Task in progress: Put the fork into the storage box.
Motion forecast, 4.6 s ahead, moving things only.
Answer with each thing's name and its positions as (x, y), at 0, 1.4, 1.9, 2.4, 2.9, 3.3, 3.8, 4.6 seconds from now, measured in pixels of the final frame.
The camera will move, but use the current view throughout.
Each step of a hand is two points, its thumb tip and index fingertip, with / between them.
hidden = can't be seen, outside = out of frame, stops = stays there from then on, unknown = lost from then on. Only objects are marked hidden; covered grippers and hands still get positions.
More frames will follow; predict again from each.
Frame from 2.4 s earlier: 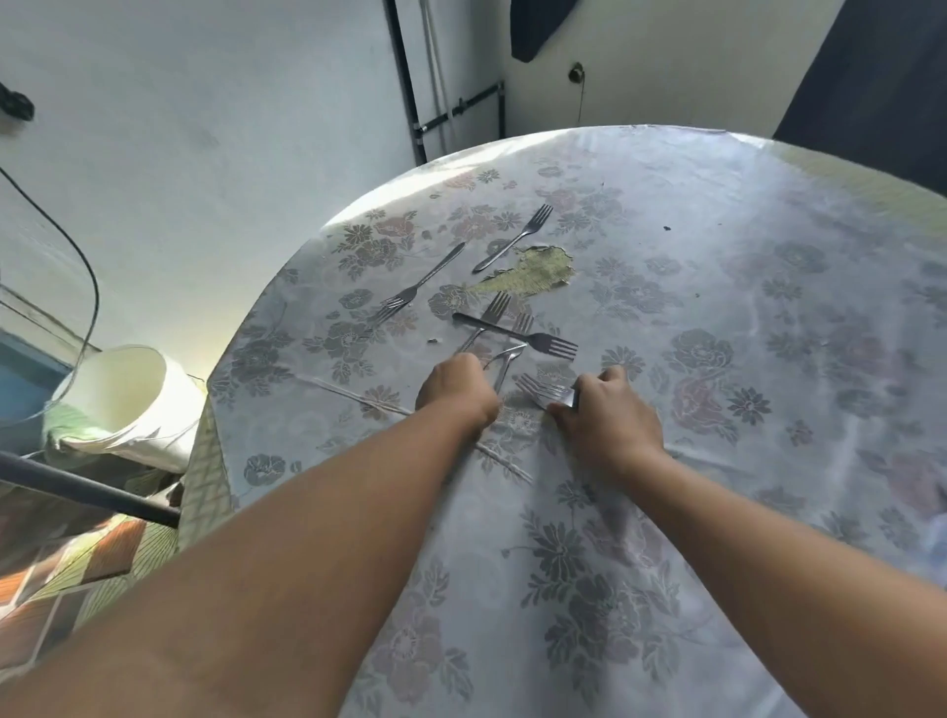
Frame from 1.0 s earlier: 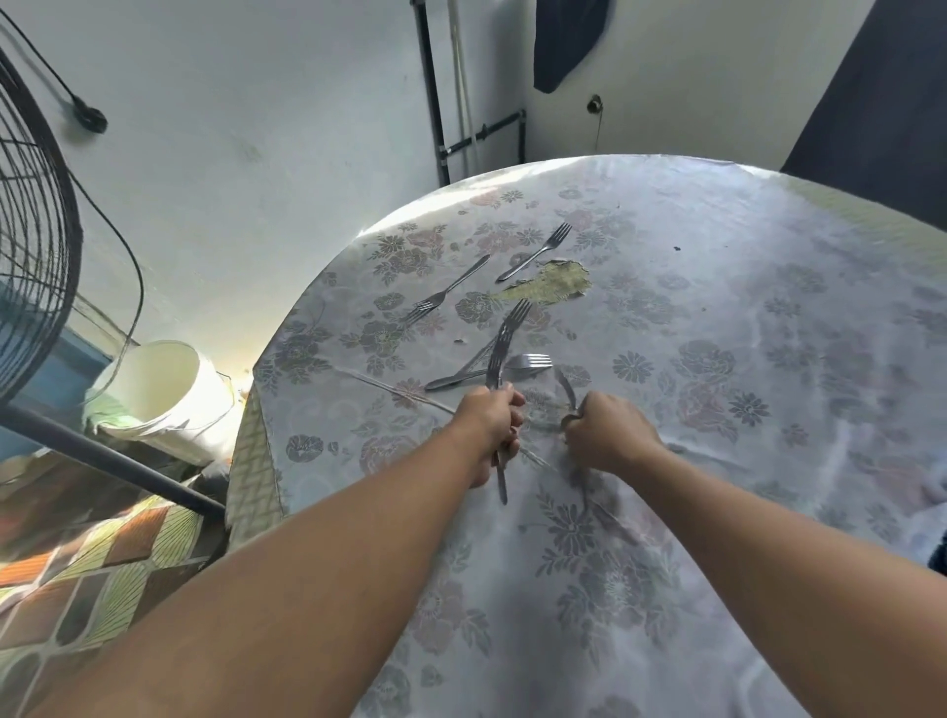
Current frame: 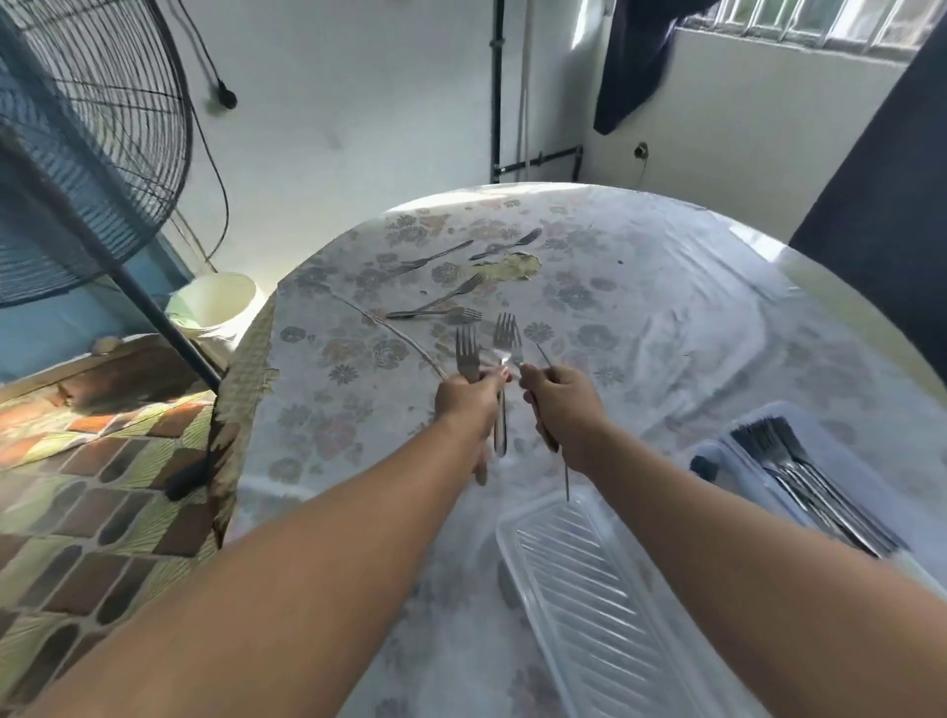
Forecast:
bunch of metal forks: (485, 385) (813, 478) (800, 457) (817, 459) (818, 484) hidden hidden hidden
metal fork: (547, 407) (848, 478) (843, 462) hidden hidden hidden hidden hidden
left hand: (506, 367)/(508, 377) (835, 495)/(819, 499) (808, 451)/(748, 435) (807, 444)/(820, 451) (820, 462)/(793, 463) (780, 494)/(761, 453) (763, 431)/(751, 432) (437, 415)/(438, 425)
right hand: (527, 363)/(521, 387) (836, 476)/(833, 474) (828, 448)/(813, 448) (807, 441)/(805, 390) (808, 435)/(795, 439) (788, 465)/(774, 457) (759, 439)/(737, 422) (482, 393)/(479, 404)

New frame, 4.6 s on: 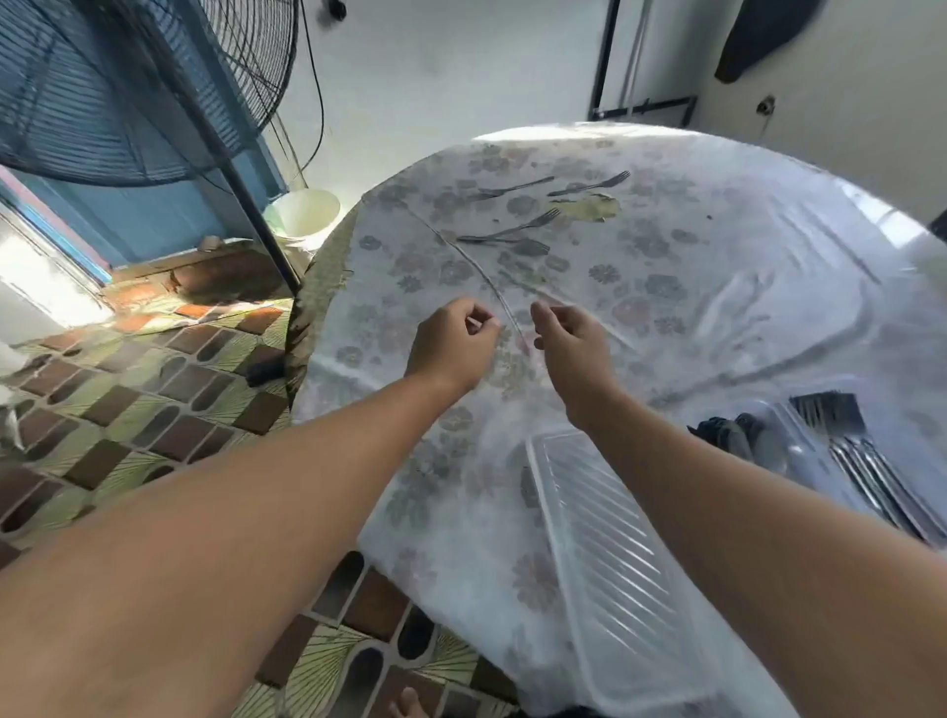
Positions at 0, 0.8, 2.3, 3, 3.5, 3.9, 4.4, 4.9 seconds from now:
metal fork: (590, 185) (590, 185) (590, 185) (590, 185) (547, 200) (542, 216) (557, 221) (501, 234)
metal fork: (512, 188) (512, 188) (517, 187) (534, 175) (522, 181) (508, 199) (487, 197) (485, 233)
metal fork: (503, 241) (503, 241) (500, 172) (528, 163) (507, 160) (498, 174) (471, 161) (451, 199)
metal fork: (521, 228) (521, 228) (511, 219) (562, 180) (546, 184) (534, 208) (535, 210) (488, 222)
left hand: (492, 316)/(492, 326) (486, 239)/(481, 247) (491, 176)/(493, 183) (519, 172)/(518, 174) (504, 174)/(503, 173) (493, 182)/(490, 188) (473, 172)/(468, 180) (453, 198)/(454, 211)
right hand: (539, 302)/(533, 315) (512, 244)/(516, 248) (515, 226)/(518, 225) (553, 184)/(556, 192) (540, 199)/(543, 200) (523, 220)/(526, 228) (531, 221)/(536, 222) (478, 237)/(476, 258)

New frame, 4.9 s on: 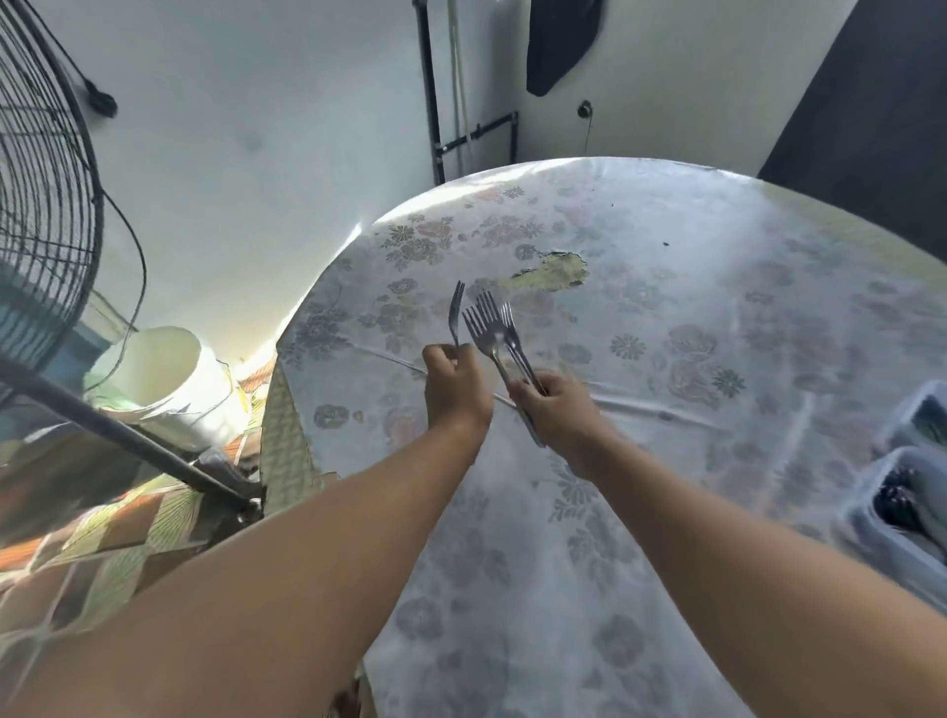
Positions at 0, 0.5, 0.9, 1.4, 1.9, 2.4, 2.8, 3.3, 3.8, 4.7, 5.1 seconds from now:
metal fork: (524, 358) (602, 390) (694, 413) (840, 438) outside outside hidden hidden hidden hidden hidden
metal fork: (496, 360) (568, 386) (653, 424) (818, 462) outside outside hidden hidden hidden hidden hidden
metal fork: (457, 343) (546, 390) (636, 423) (796, 456) outside outside hidden hidden hidden hidden hidden
metal fork: (513, 354) (590, 373) (671, 402) (813, 437) outside outside hidden hidden hidden hidden hidden
left hand: (463, 344)/(464, 356) (554, 401)/(568, 411) (652, 427)/(661, 430) (806, 453)/(826, 477) outside outside outside outside outside outside/(944, 473) (907, 702)/(851, 696)
right hand: (513, 380)/(525, 408) (572, 398)/(573, 421) (669, 443)/(692, 461) (845, 458)/(829, 481) outside outside outside outside outside outside outside

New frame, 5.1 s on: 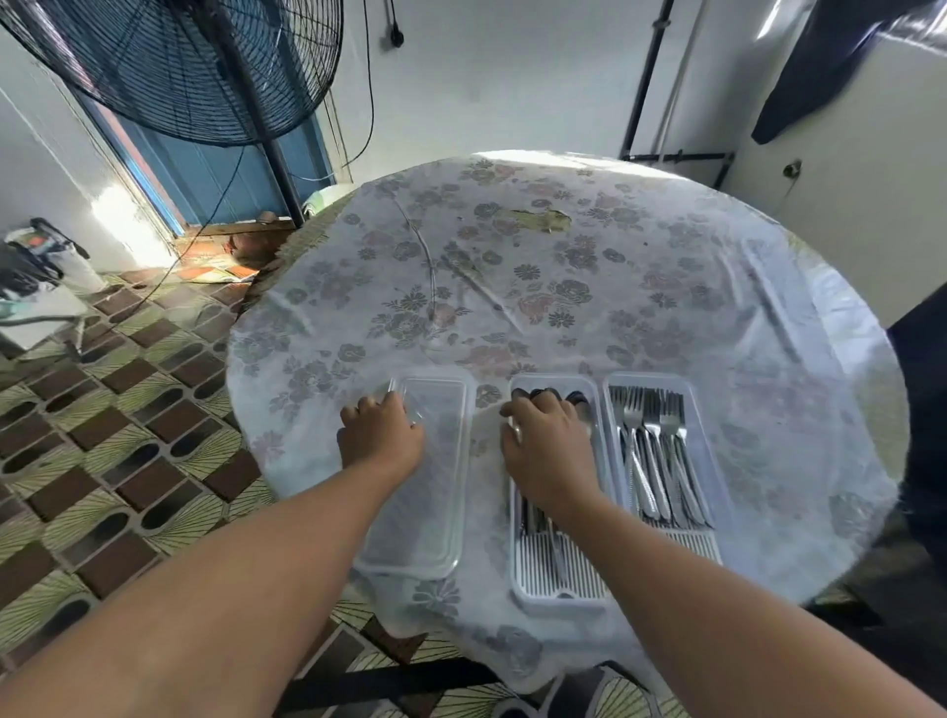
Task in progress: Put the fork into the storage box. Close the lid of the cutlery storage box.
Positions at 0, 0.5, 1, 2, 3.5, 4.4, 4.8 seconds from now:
clear plastic lid with blue mark: (419, 477) (419, 477) (419, 477) (419, 477) (533, 463) (570, 488) (568, 489)
plastic storage box of forks: (661, 477) (661, 477) (661, 477) (661, 477) (661, 477) (661, 477) (694, 481)
metal spoon: (555, 536) (540, 475) (535, 454) (526, 453) hidden hidden hidden
left hand: (412, 422)/(398, 411) (509, 404)/(505, 401) (529, 408)/(525, 405) (517, 411)/(505, 393) (539, 441)/(500, 404) (580, 485)/(521, 427) (579, 484)/(522, 427)
right hand: (509, 426)/(507, 408) (529, 444)/(536, 424) (546, 397)/(549, 398) (565, 424)/(573, 400) (567, 422)/(565, 398) (601, 448)/(621, 428) (591, 452)/(611, 421)

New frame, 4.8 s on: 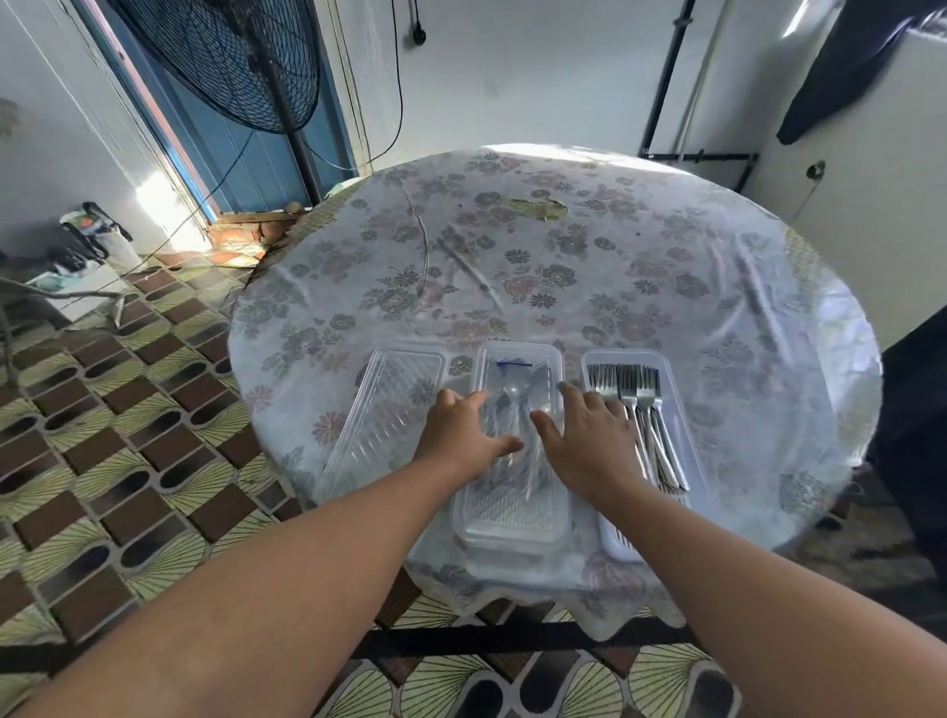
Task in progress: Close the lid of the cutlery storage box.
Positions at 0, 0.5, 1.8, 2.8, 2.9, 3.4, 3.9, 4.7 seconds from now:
clear ribbed plastic lid: (386, 422) (386, 422) (386, 422) (386, 422) (386, 422) (386, 422) (395, 423) (588, 375)
left hand: (525, 441)/(482, 389) (524, 442)/(484, 389) (528, 471)/(514, 369) (526, 470)/(511, 366) (527, 469)/(510, 364) (476, 394)/(453, 356) (360, 421)/(355, 422) (577, 373)/(541, 326)
right hand: (536, 410)/(564, 387) (541, 421)/(562, 391) (525, 392)/(548, 367) (535, 413)/(564, 383) (534, 409)/(562, 378) (520, 405)/(543, 370) (423, 393)/(440, 372) (626, 336)/(623, 316)

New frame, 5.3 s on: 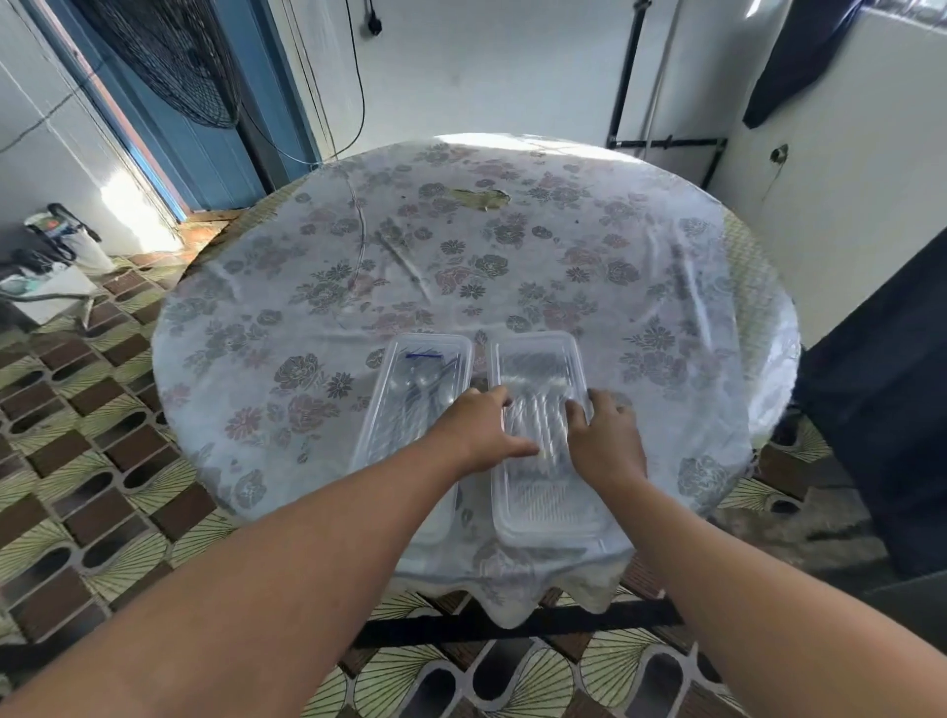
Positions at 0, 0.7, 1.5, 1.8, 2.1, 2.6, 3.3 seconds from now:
left hand: (540, 449)/(508, 396) (554, 492)/(515, 397) (544, 490)/(521, 372) (547, 491)/(521, 371) (548, 490)/(516, 372) (545, 476)/(511, 379) (512, 408)/(513, 384)
right hand: (574, 399)/(589, 390) (590, 411)/(596, 384) (527, 371)/(548, 335) (529, 371)/(557, 338) (543, 420)/(580, 381) (539, 451)/(560, 403) (506, 399)/(505, 396)

